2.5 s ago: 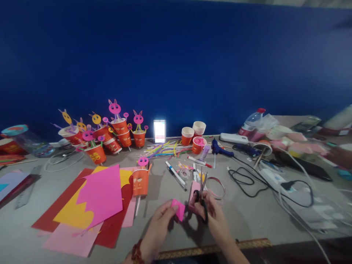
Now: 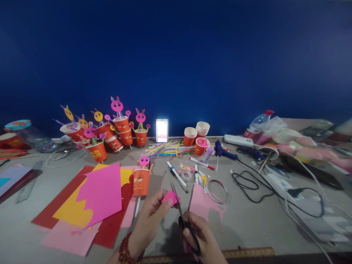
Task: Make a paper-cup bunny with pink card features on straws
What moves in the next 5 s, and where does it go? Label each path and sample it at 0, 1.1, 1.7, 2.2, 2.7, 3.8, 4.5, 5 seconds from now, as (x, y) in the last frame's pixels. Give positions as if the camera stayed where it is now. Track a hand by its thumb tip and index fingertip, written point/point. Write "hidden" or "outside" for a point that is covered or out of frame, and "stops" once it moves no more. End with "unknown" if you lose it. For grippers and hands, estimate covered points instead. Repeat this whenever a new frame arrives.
black-handled scissors: (181, 216) (182, 216) (182, 216) (182, 215) (183, 216) (185, 222) stops
left hand: (174, 199)/(178, 203) (171, 199)/(173, 207) (173, 201)/(176, 210) (175, 202)/(177, 210) (173, 199)/(172, 207) (174, 200)/(173, 210) (173, 198)/(169, 205) (173, 195)/(167, 204)
right hand: (183, 228)/(187, 234) (186, 236)/(187, 233) (185, 230)/(188, 232) (185, 232)/(188, 232) (185, 229)/(189, 234) (188, 240)/(191, 238) (188, 237)/(191, 238) (186, 236)/(191, 238)

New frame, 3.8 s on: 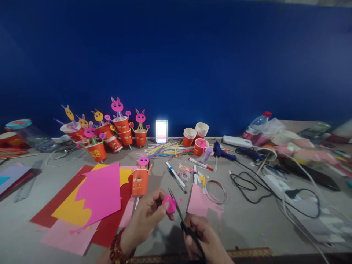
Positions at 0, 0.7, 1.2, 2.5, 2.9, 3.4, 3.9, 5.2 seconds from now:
left hand: (173, 200)/(171, 210) (172, 197)/(167, 205) (171, 195)/(165, 203) (172, 200)/(169, 211) (174, 202)/(170, 214) (171, 198)/(168, 210) (170, 203)/(167, 214) (166, 199)/(165, 210)

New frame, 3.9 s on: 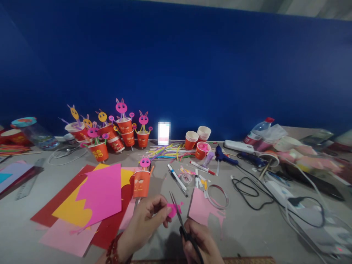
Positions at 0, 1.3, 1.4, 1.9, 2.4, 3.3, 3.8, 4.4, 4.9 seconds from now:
black-handled scissors: (182, 226) (185, 227) (187, 225) (195, 205) (181, 223) (182, 226) (183, 225) (194, 205) (197, 207)
small magenta card piece: (172, 210) (170, 208) (169, 208) (175, 220) (169, 211) (171, 211) (171, 210) (173, 209) (175, 210)
left hand: (173, 206)/(169, 217) (169, 202)/(168, 213) (169, 203)/(168, 214) (177, 213)/(174, 223) (172, 206)/(170, 218) (176, 207)/(173, 218) (177, 205)/(173, 217) (176, 206)/(172, 217) (176, 214)/(177, 215)
right hand: (187, 243)/(188, 244) (184, 241)/(193, 243) (187, 237)/(195, 242) (175, 216)/(182, 208) (183, 238)/(184, 237) (185, 243)/(186, 240) (186, 241)/(187, 239) (178, 216)/(182, 209) (179, 209)/(183, 204)

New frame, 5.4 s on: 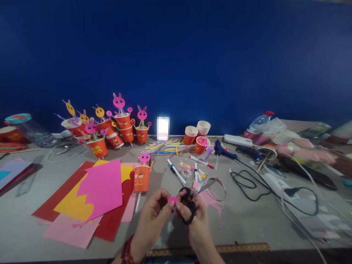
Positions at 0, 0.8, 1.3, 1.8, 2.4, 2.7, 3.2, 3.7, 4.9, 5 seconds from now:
black-handled scissors: (193, 197) (178, 214) (179, 213) (179, 213) (181, 213) (184, 216) (185, 217) (186, 213) (181, 210) (181, 212)
right hand: (176, 201)/(180, 197) (178, 231)/(179, 229) (177, 232)/(180, 229) (176, 231)/(181, 228) (175, 226)/(183, 227) (185, 233)/(188, 230) (183, 234)/(192, 229) (183, 225)/(192, 225) (178, 227)/(184, 225) (179, 231)/(185, 227)

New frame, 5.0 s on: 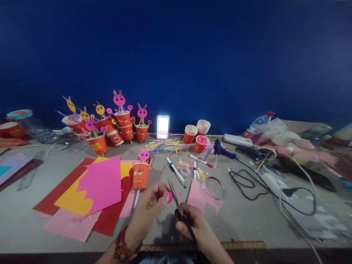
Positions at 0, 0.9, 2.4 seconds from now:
black-handled scissors: (178, 209) (179, 210) (198, 193)
small magenta card piece: (167, 197) (169, 198) (174, 204)
left hand: (171, 193)/(168, 198) (173, 195)/(168, 199) (176, 202)/(171, 208)
right hand: (176, 226)/(182, 223) (174, 227)/(186, 223) (178, 201)/(182, 195)

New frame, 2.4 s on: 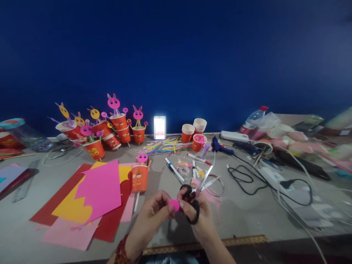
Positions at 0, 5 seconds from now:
small magenta card piece: (174, 205) (166, 207)
left hand: (175, 203)/(171, 209) (164, 201)/(163, 193)

